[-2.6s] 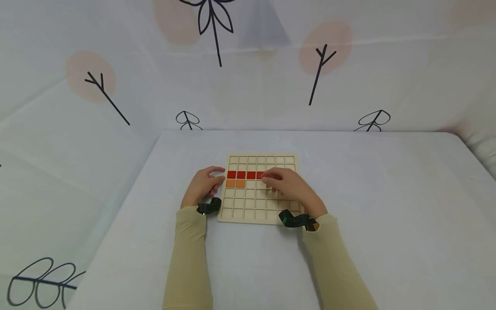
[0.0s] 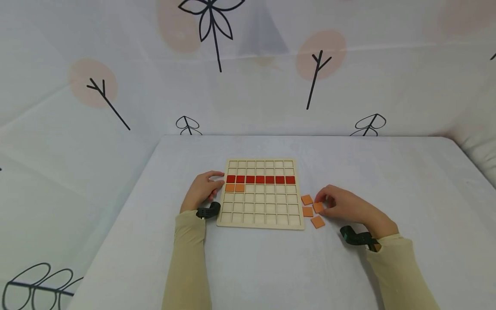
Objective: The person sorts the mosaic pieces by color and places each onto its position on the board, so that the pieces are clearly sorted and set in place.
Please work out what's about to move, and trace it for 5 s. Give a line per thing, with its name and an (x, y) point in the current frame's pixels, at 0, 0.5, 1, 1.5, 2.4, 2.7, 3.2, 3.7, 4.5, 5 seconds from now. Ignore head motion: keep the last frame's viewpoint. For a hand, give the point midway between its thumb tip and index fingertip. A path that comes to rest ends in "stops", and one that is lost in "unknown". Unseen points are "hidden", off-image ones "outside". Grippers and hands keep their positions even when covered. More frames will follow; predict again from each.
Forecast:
orange square tile: (318, 208) (318, 205) (322, 203) (314, 195) (294, 191) (282, 190) (266, 188) (257, 188) (252, 188) (252, 185)
right hand: (326, 209) (325, 203) (325, 200) (320, 192) (300, 188) (288, 187) (274, 187) (265, 184) (259, 186) (259, 184)

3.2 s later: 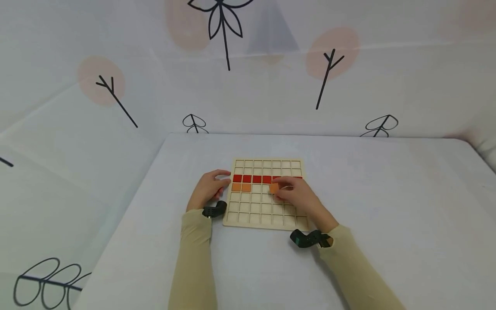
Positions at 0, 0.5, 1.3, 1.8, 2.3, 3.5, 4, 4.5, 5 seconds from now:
orange square tile: (274, 189) (264, 189) (258, 189) stops
right hand: (281, 188) (272, 185) (266, 186) (266, 185) (265, 187) (265, 187) (272, 190) (282, 195) (291, 199)

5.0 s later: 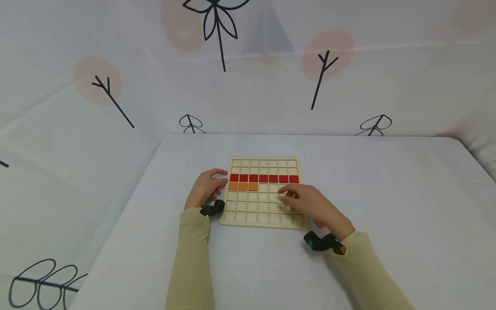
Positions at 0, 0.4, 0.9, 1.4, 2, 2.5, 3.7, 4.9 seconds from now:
orange square tile: (322, 222) (322, 222) (322, 222) (322, 222) (322, 222) (321, 222) (324, 213) (324, 197)
right hand: (286, 198) (297, 199) (309, 201) (317, 205) (328, 210) (328, 218) (330, 214) (329, 197)

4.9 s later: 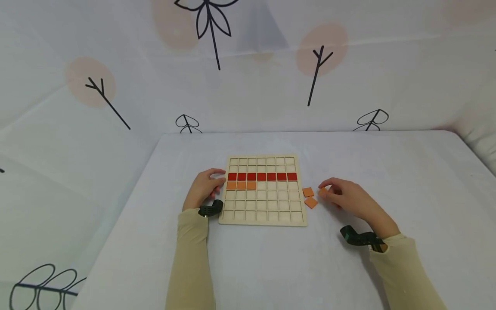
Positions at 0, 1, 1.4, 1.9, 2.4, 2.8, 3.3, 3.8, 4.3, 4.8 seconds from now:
orange square tile: (322, 193) (306, 188) (298, 190) (288, 197) (283, 197) (281, 194) (275, 188) (270, 187) (266, 184) (264, 183)
right hand: (327, 193) (313, 189) (305, 191) (296, 197) (291, 196) (289, 194) (282, 189) (278, 187) (274, 185) (273, 185)

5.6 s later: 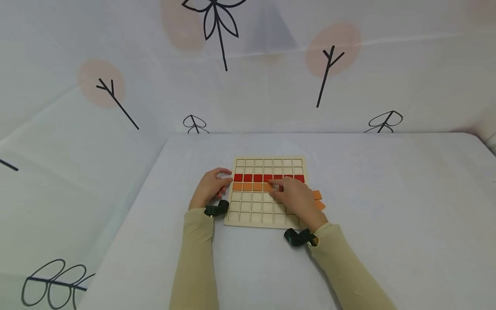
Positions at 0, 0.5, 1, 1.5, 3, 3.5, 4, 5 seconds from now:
orange square tile: (317, 195) (317, 195) hidden hidden (315, 196) (315, 196) (315, 195) (313, 184)
right hand: (276, 189) (278, 189) (282, 189) (295, 187) (325, 196) (324, 195) (324, 195) (321, 184)

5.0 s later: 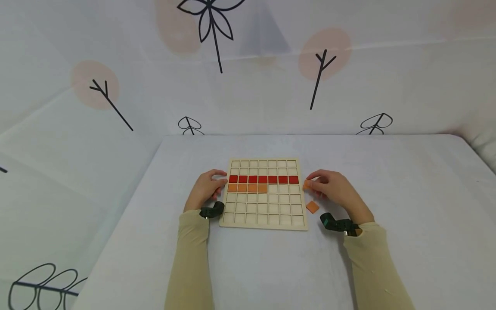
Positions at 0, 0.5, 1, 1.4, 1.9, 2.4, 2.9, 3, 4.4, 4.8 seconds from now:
orange square tile: (307, 184) (304, 184) (299, 180) (294, 180) (287, 182) (280, 185) (277, 187) (277, 187) (272, 187) (273, 187)
right hand: (314, 184) (312, 184) (306, 182) (301, 181) (294, 183) (288, 186) (286, 188) stops

